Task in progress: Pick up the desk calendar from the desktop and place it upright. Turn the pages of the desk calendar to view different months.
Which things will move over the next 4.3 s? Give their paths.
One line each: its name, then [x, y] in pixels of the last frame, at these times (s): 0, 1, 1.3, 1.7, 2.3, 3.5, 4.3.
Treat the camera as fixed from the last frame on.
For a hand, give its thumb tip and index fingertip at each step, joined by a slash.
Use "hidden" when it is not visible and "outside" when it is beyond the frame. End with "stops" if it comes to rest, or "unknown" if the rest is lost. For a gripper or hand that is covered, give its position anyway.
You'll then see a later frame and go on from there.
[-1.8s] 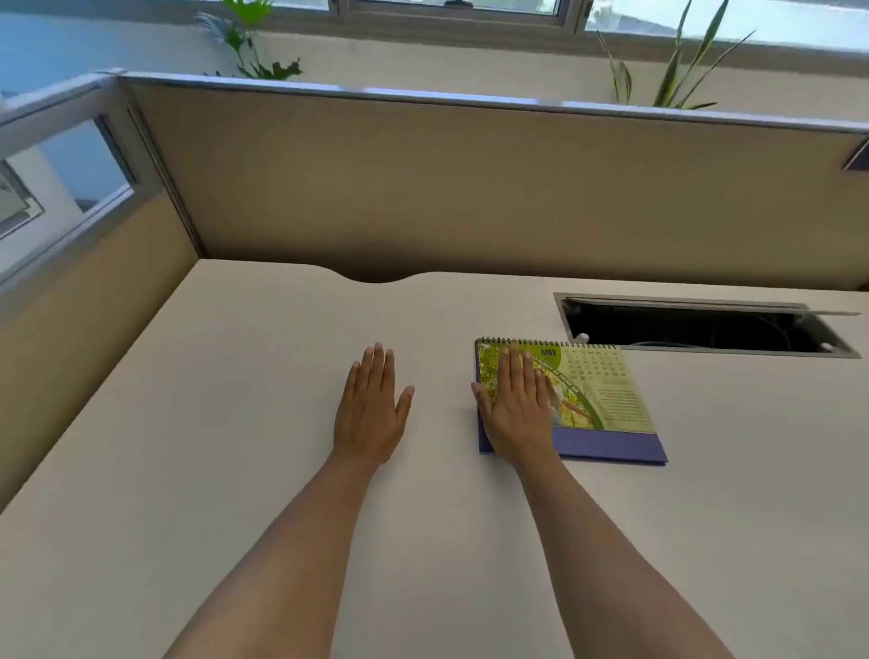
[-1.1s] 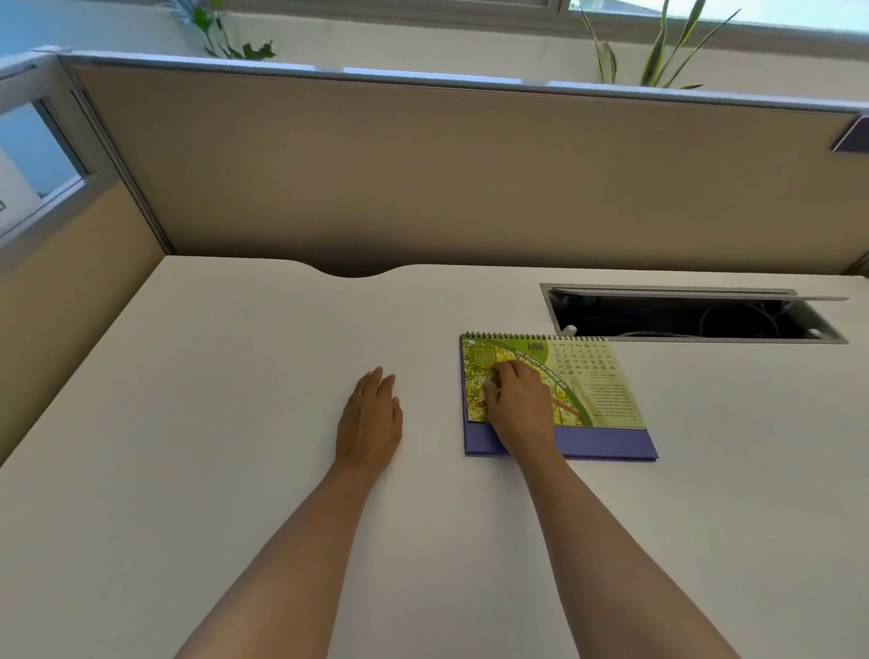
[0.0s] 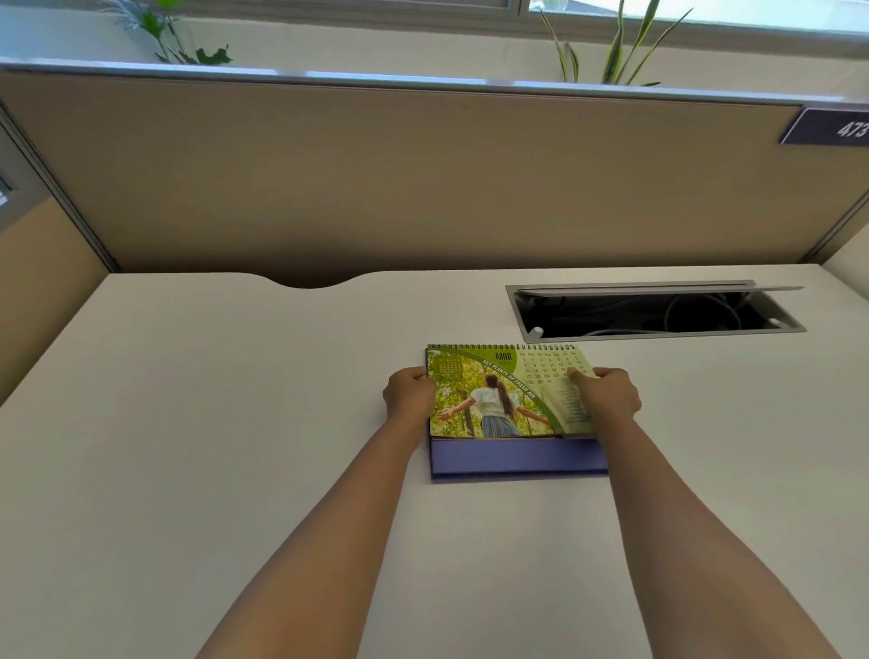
spiral-bound desk calendar: [513, 406] [562, 346] [575, 347] [576, 352] stops
left hand: [426, 386]/[442, 378] [471, 265]/[488, 294] [479, 255]/[508, 291] [487, 261]/[496, 301] [488, 266]/[482, 270] [489, 267]/[481, 269] [488, 267]/[478, 264]
right hand: [572, 366]/[592, 373] [703, 292]/[658, 325] [720, 289]/[666, 324] [721, 301]/[670, 329] [699, 286]/[683, 324] [669, 310]/[678, 325] [697, 275]/[697, 269]

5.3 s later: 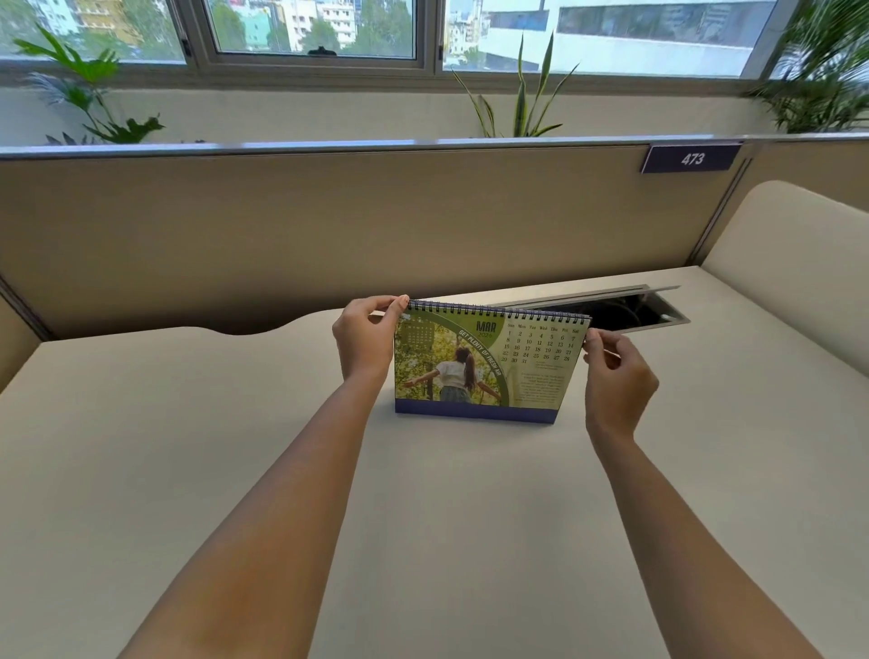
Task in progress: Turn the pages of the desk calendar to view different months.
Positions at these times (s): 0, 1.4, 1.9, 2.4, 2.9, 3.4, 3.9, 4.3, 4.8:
left hand: [402, 296]/[395, 299] [373, 284]/[396, 309] [396, 296]/[397, 288] [402, 299]/[397, 303] [403, 298]/[395, 301] [403, 299]/[395, 301] [403, 299]/[395, 300] [375, 285]/[395, 304] [401, 303]/[399, 297]
right hand: [595, 334]/[589, 332] [653, 291]/[586, 287] [542, 306]/[543, 316] [577, 325]/[590, 322] [580, 355]/[588, 342] [579, 359]/[587, 343] [605, 335]/[566, 356] [627, 285]/[565, 275] [542, 310]/[540, 322]

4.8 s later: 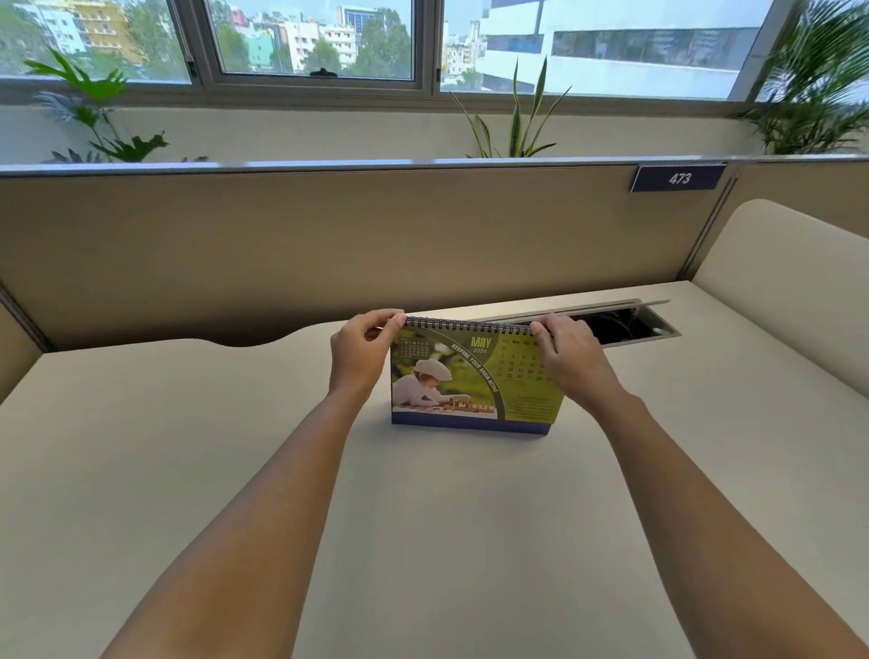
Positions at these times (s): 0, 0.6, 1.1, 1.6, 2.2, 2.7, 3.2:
left hand: [398, 315]/[397, 310] [399, 315]/[392, 318] [400, 315]/[392, 317] [376, 304]/[394, 321] [387, 312]/[390, 316] stops
right hand: [534, 323]/[533, 335] [560, 370]/[577, 358] [574, 372]/[572, 375] [569, 303]/[542, 306] [531, 327]/[538, 334] [551, 320]/[564, 327] [551, 317]/[561, 322]

